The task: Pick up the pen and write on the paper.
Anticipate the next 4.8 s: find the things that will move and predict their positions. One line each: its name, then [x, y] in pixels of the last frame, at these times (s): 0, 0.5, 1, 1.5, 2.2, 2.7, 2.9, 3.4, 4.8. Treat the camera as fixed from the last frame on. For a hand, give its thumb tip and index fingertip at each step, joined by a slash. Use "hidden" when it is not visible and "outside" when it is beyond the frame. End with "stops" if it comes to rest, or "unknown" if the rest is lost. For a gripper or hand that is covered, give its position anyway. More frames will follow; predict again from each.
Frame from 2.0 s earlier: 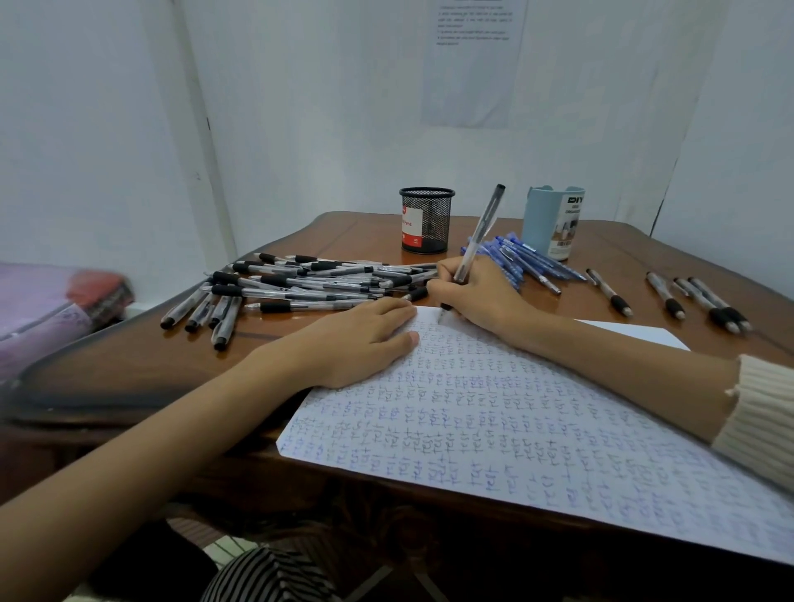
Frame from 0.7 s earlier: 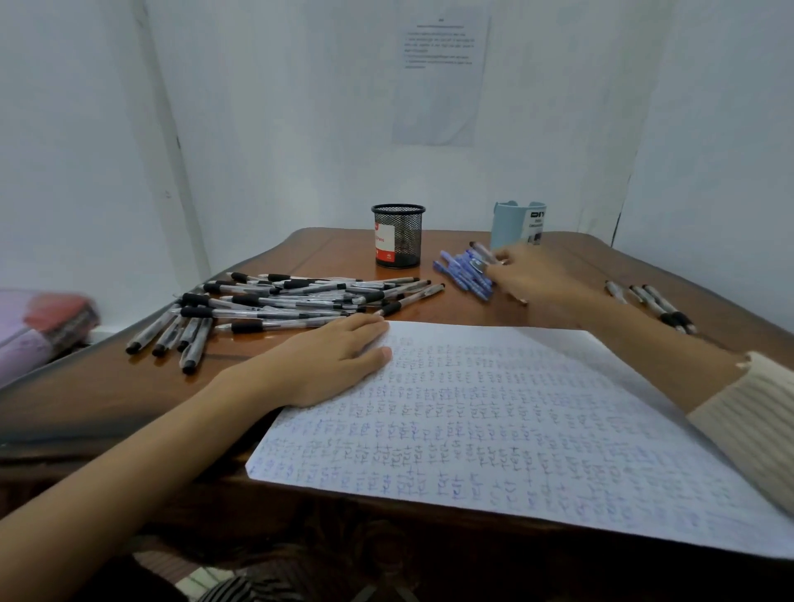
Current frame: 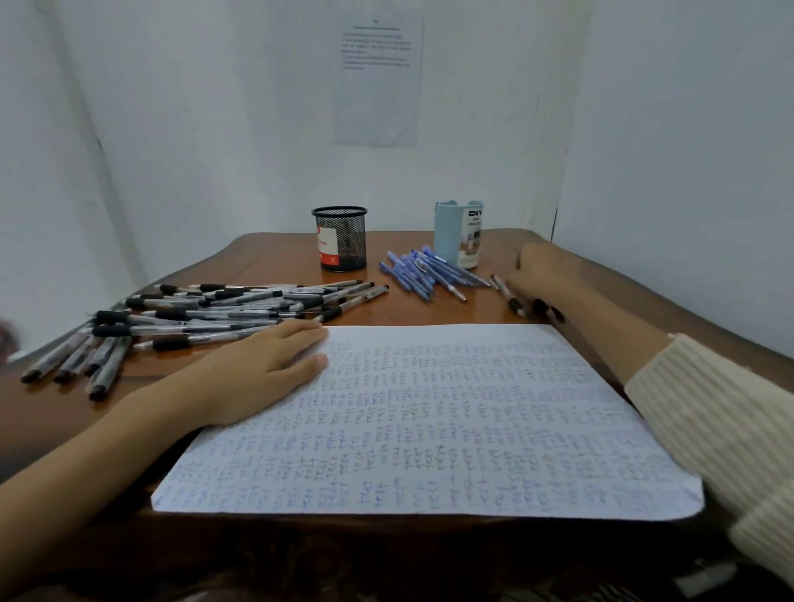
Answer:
clear pen with black grip: [526, 278] [530, 296] stops
clear pen with black grip: [341, 295] [329, 304] [359, 268] [357, 274] [351, 267] [346, 271] [344, 274] [345, 271] [348, 266]
left hand: [332, 356]/[341, 320] [302, 348]/[304, 345] [297, 350]/[315, 326] [298, 348]/[316, 324] [307, 348]/[320, 323] stops
right hand: [509, 271]/[520, 277] [348, 302]/[319, 283] [353, 239]/[346, 232] [355, 259]/[350, 229] [322, 274]/[338, 295] [295, 303]/[332, 320] [291, 308]/[326, 322] [301, 306]/[327, 322] [297, 298]/[326, 318]

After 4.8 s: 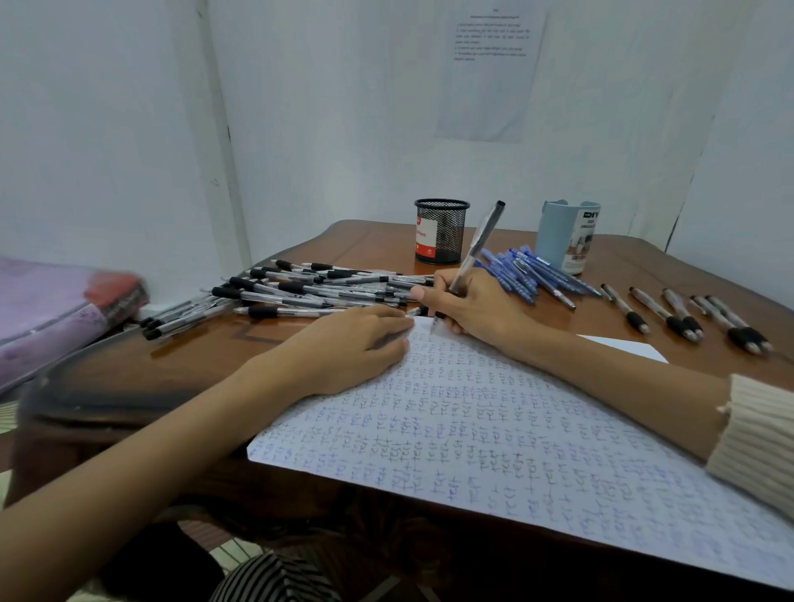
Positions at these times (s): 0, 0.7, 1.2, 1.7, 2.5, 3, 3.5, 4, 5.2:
clear pen with black grip: [470, 258] [480, 310] [538, 298] hidden hidden hidden [655, 310] stops
clear pen with black grip: [449, 303] [449, 303] [449, 303] [449, 303] [471, 294] [539, 269] [498, 280] [506, 256] [489, 276]
white paper sheet with handwriting: [512, 427] [512, 427] [512, 427] [512, 427] [512, 427] [509, 431] [492, 440] [504, 429] [505, 427]
left hand: [416, 337]/[424, 312] [415, 337]/[424, 314] [422, 338]/[426, 316] [419, 338]/[429, 312] [417, 339]/[438, 323] [436, 356]/[436, 326] [416, 354]/[429, 326] [420, 338]/[418, 320] [422, 333]/[427, 306]
right hand: [410, 285]/[437, 308] [445, 279]/[429, 292] [504, 273]/[506, 291] [624, 286]/[641, 288] [498, 297]/[491, 286] [535, 205]/[526, 208] [469, 250]/[474, 244] [485, 243]/[454, 257] [434, 282]/[455, 304]

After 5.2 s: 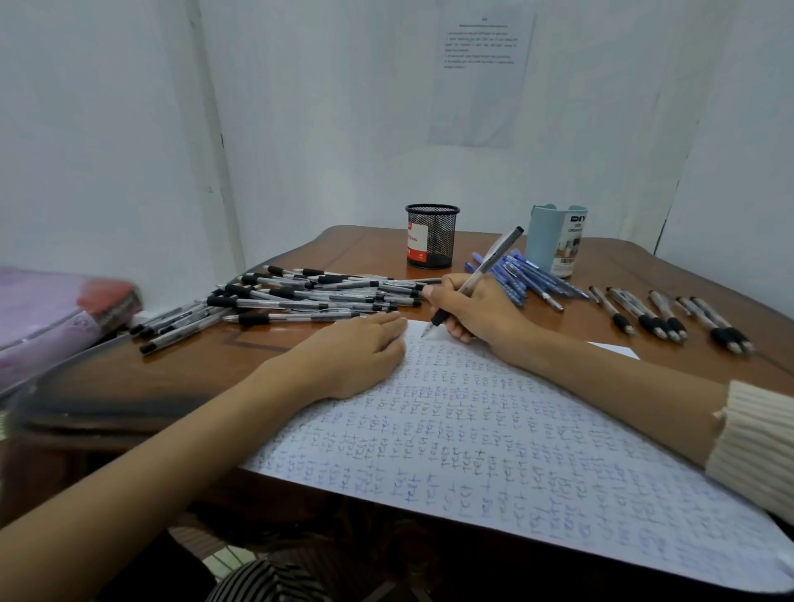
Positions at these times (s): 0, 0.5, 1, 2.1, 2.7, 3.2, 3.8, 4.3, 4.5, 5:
clear pen with black grip: [474, 279] [473, 276] [473, 278] [528, 296] [581, 304] [627, 311] stops
clear pen with black grip: hidden hidden hidden hidden hidden [372, 279] [378, 277] [506, 277] [498, 286] [498, 285]
right hand: [423, 286]/[443, 308] [426, 288]/[444, 308] [421, 283]/[441, 307] [503, 283]/[513, 294] [591, 279]/[602, 270] [429, 283]/[419, 272] [435, 274]/[434, 270] [489, 254]/[481, 257] [467, 281]/[472, 280] [459, 274]/[471, 270]

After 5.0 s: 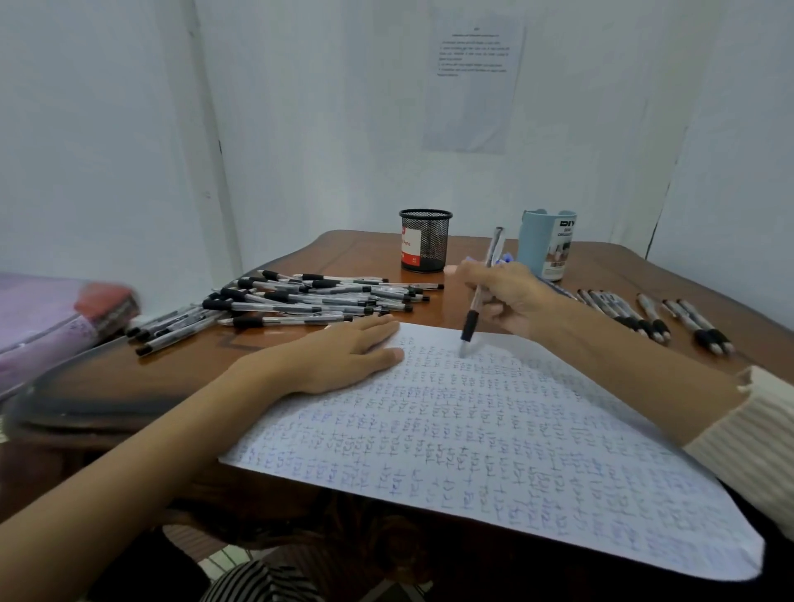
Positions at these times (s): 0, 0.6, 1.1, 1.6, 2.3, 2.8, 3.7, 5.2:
clear pen with black grip: [481, 288] [477, 280] [462, 283] [462, 282] [466, 280] [469, 276] [483, 300] hidden
left hand: [404, 348]/[408, 315] [400, 346]/[409, 322] [400, 344]/[410, 322] [400, 343]/[409, 321] [400, 344]/[409, 322] [408, 342]/[419, 326] [388, 347]/[392, 335] [394, 329]/[411, 311]
right hand: [448, 278]/[460, 274] [426, 271]/[432, 291] [403, 295]/[435, 314] [413, 301]/[436, 315] [422, 301]/[441, 313] [415, 290]/[442, 309] [457, 281]/[443, 289] [518, 265]/[517, 263]

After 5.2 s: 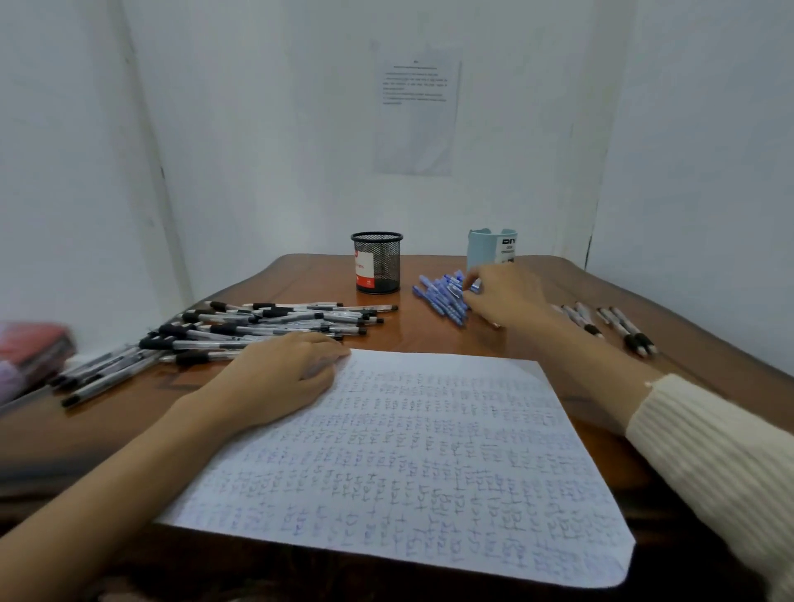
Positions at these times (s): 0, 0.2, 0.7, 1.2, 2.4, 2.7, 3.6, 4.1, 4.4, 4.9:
clear pen with black grip: hidden [345, 309] [339, 310] [433, 297] [411, 306] [404, 304] [394, 307] [396, 304] [401, 302] [415, 319]
left hand: [345, 356]/[362, 336] [343, 356]/[361, 336] [342, 355]/[360, 336] [340, 358]/[358, 336] [344, 366]/[354, 340] [345, 373]/[354, 342] [346, 372]/[355, 342] [344, 373]/[354, 341] [345, 372]/[355, 342] [354, 371]/[358, 343]
right hand: [464, 284]/[463, 282] [390, 296]/[387, 289] [371, 306]/[370, 301] [436, 272]/[434, 265] [358, 313]/[375, 325] [363, 317]/[384, 331] [363, 330]/[378, 337] [364, 326]/[380, 336] [366, 326]/[382, 335] [375, 300]/[393, 293]

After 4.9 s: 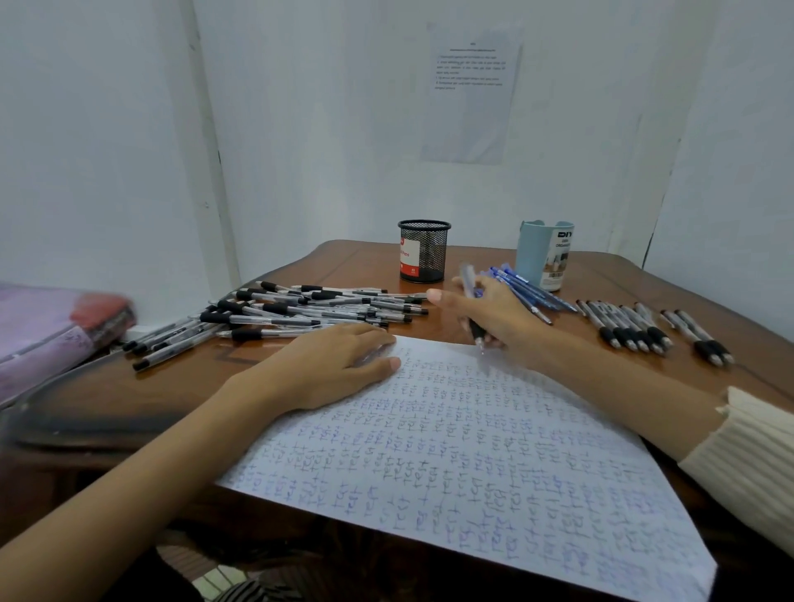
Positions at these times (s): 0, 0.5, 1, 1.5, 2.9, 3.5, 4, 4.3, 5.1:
clear pen with black grip: [473, 308] [455, 325] [574, 295] hidden hidden hidden hidden hidden hidden
clear pen with black grip: hidden hidden hidden hidden [459, 306] [447, 298] [505, 258] [463, 285] [446, 298]
white paper sheet with handwriting: [465, 449] [465, 449] [465, 449] [465, 449] [465, 449] [465, 449] [465, 449] [448, 451] [447, 451]
left hand: [404, 357]/[406, 330] [400, 359]/[406, 330] [400, 363]/[413, 332] [401, 360]/[411, 343] [395, 351]/[407, 334] [394, 352]/[406, 337] [412, 364]/[415, 342] [393, 375]/[397, 345] [391, 365]/[402, 332]
right hand: [427, 288]/[444, 282] [424, 304]/[417, 320] [549, 277]/[555, 270] [605, 286]/[611, 288] [458, 276]/[462, 271] [430, 270]/[443, 250] [487, 257]/[466, 256] [427, 284]/[438, 292] [389, 316]/[414, 330]

